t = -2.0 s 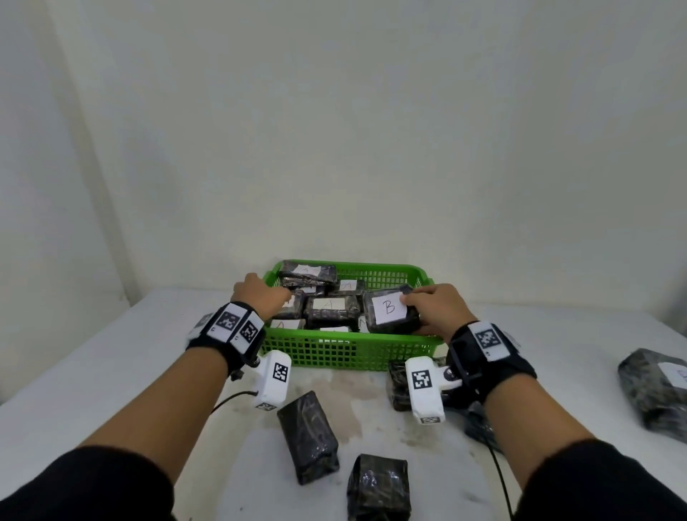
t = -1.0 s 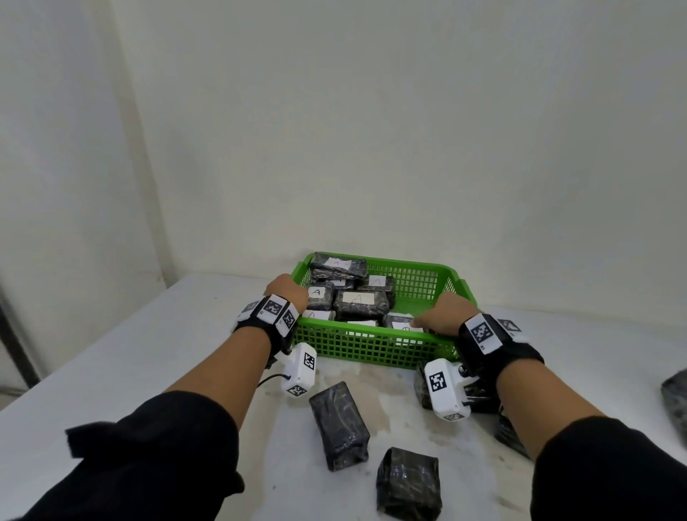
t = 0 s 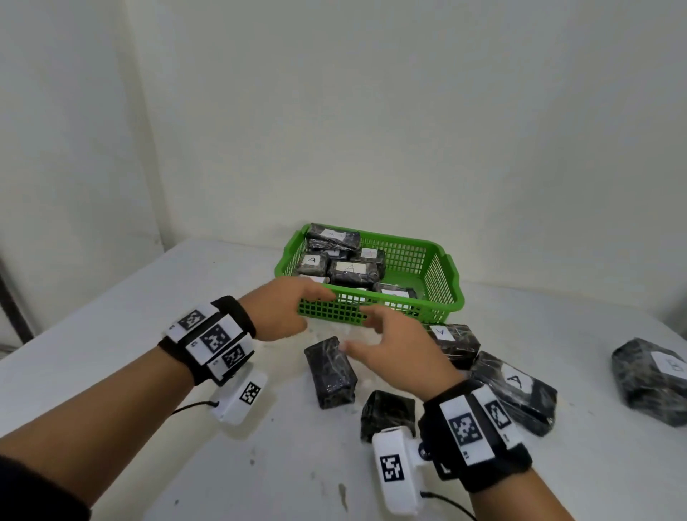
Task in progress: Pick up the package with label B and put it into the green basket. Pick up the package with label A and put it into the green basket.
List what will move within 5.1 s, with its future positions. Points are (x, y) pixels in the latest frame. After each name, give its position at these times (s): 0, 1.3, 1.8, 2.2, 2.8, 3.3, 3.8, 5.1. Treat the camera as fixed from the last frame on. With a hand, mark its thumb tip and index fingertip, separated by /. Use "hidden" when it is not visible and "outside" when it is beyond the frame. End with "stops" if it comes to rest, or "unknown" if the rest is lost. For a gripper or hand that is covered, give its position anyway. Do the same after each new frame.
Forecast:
small black package with large A label: (331, 372) (370, 304) (372, 313) (373, 306) (378, 311) stops
left hand: (303, 318)/(334, 290) (357, 302)/(359, 290) (361, 312)/(365, 300) (361, 312)/(363, 292) (372, 321)/(370, 292) (370, 313)/(367, 288) (364, 320)/(368, 290) (371, 330)/(374, 280)
right hand: (340, 339)/(360, 302) (384, 308)/(383, 292) (374, 313)/(380, 293) (388, 314)/(389, 300) (387, 311)/(391, 293) (381, 314)/(387, 299) (382, 308)/(385, 298) (388, 316)/(393, 291)

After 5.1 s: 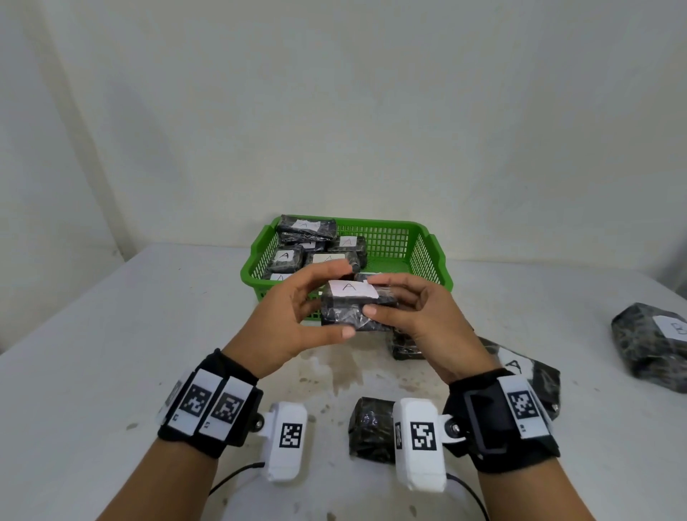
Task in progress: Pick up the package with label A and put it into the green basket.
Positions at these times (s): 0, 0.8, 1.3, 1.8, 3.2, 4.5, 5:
small black package with large A label: (356, 305) (359, 309) (361, 309) (362, 309) (356, 302) (347, 290) (351, 296)
left hand: (348, 331)/(346, 274) (347, 330)/(350, 286) (345, 329)/(349, 285) (348, 328)/(352, 287) (362, 330)/(360, 280) (351, 318)/(341, 266) (349, 326)/(346, 269)
right hand: (367, 312)/(371, 283) (357, 307)/(359, 294) (365, 295)/(357, 296) (350, 310)/(352, 297) (346, 300)/(339, 293) (356, 315)/(360, 266) (358, 306)/(364, 263)

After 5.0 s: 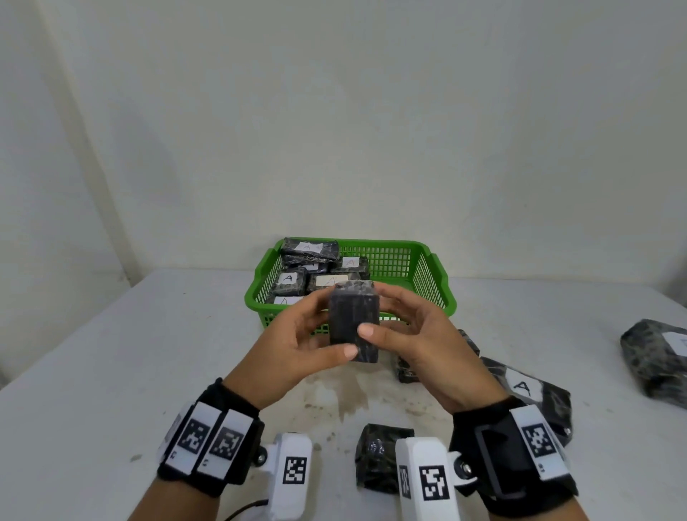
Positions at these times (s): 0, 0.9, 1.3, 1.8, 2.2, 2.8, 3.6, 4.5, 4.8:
small black package with large A label: (354, 320) (354, 324) (352, 330) (366, 310) (379, 317) (393, 275) (378, 285) (385, 287) (385, 287)
left hand: (353, 351)/(349, 293) (355, 353)/(357, 302) (353, 352)/(357, 312) (329, 322)/(345, 288) (343, 309)/(363, 299) (362, 296)/(361, 293) (380, 310)/(372, 310) (383, 312)/(375, 309) (396, 317)/(392, 300)
right hand: (362, 331)/(366, 286) (357, 333)/(348, 314) (349, 333)/(355, 297) (371, 317)/(379, 295) (393, 304)/(403, 305) (398, 269)/(405, 271) (387, 282)/(400, 285) (410, 262)/(419, 249) (435, 287)/(442, 260)

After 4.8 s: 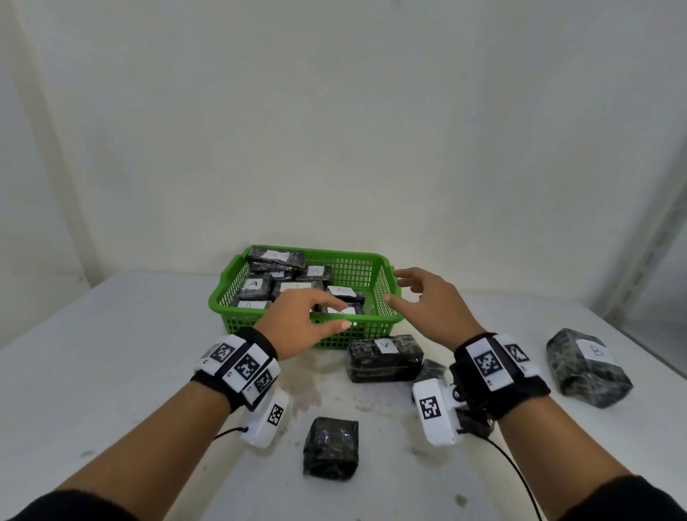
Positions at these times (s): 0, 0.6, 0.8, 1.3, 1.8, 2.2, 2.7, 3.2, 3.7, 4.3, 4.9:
long black package with small blue A label: (384, 358) (380, 356) (384, 360) (368, 339) (337, 323) (325, 323) (332, 330) (333, 335) (330, 337) (329, 337) (329, 330)
left hand: (348, 321)/(347, 306) (366, 379)/(354, 353) (364, 375)/(350, 342) (339, 342)/(333, 322) (331, 320)/(328, 314) (317, 320)/(315, 315) (320, 330)/(320, 319) (322, 342)/(318, 315) (324, 330)/(320, 310) (320, 333)/(319, 315) (319, 355)/(319, 310)
right hand: (385, 294)/(393, 271) (396, 377)/(388, 342) (398, 374)/(393, 334) (372, 340)/(377, 308) (347, 316)/(350, 305) (342, 332)/(348, 314) (338, 333)/(346, 314) (345, 339)/(353, 312) (348, 336)/(358, 313) (348, 339)/(358, 313) (351, 328)/(343, 321)

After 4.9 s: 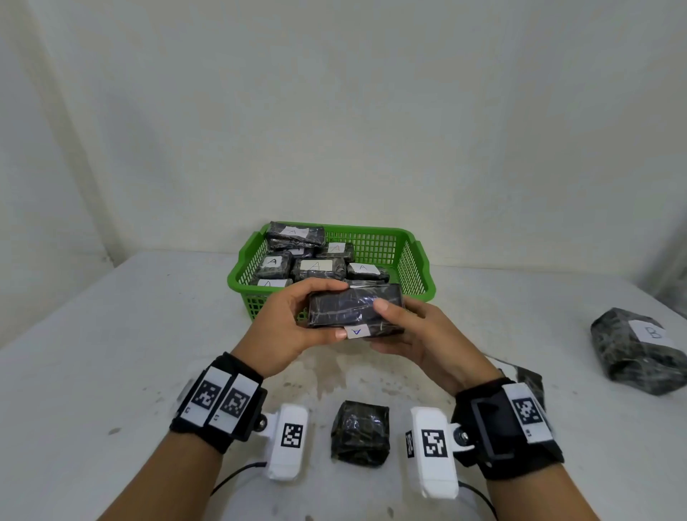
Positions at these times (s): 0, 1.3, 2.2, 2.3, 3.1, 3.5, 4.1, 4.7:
left hand: (344, 335)/(343, 288) (342, 331)/(337, 287) (342, 317)/(339, 290) (347, 323)/(341, 292) (363, 327)/(351, 289) (348, 308)/(359, 304) (359, 319)/(359, 302) (362, 353)/(341, 269)
right hand: (379, 307)/(369, 300) (374, 314)/(379, 292) (382, 314)/(387, 293) (385, 315)/(391, 290) (376, 303)/(359, 308) (365, 310)/(355, 299) (360, 321)/(362, 290) (375, 295)/(351, 301)

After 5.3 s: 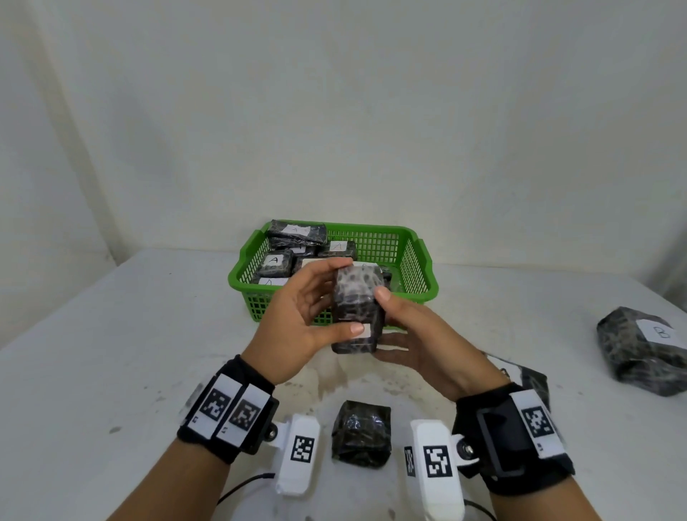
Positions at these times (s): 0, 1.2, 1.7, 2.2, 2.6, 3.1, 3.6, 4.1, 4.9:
long black package with small blue A label: (357, 307) (359, 313) (354, 304) (364, 303) (360, 303) (321, 250) (301, 242) (295, 241) (303, 240)
left hand: (355, 328)/(342, 266) (357, 310)/(360, 299) (351, 282)/(360, 300) (343, 296)/(339, 294) (340, 286)/(340, 292) (261, 240)/(242, 229) (251, 252)/(255, 256) stops
right hand: (372, 290)/(352, 298) (358, 319)/(354, 300) (359, 323)/(363, 271) (389, 292)/(392, 284) (386, 290)/(392, 283) (338, 234)/(340, 242) (317, 235)/(319, 238) (307, 240)/(314, 241) (316, 241)/(323, 242)

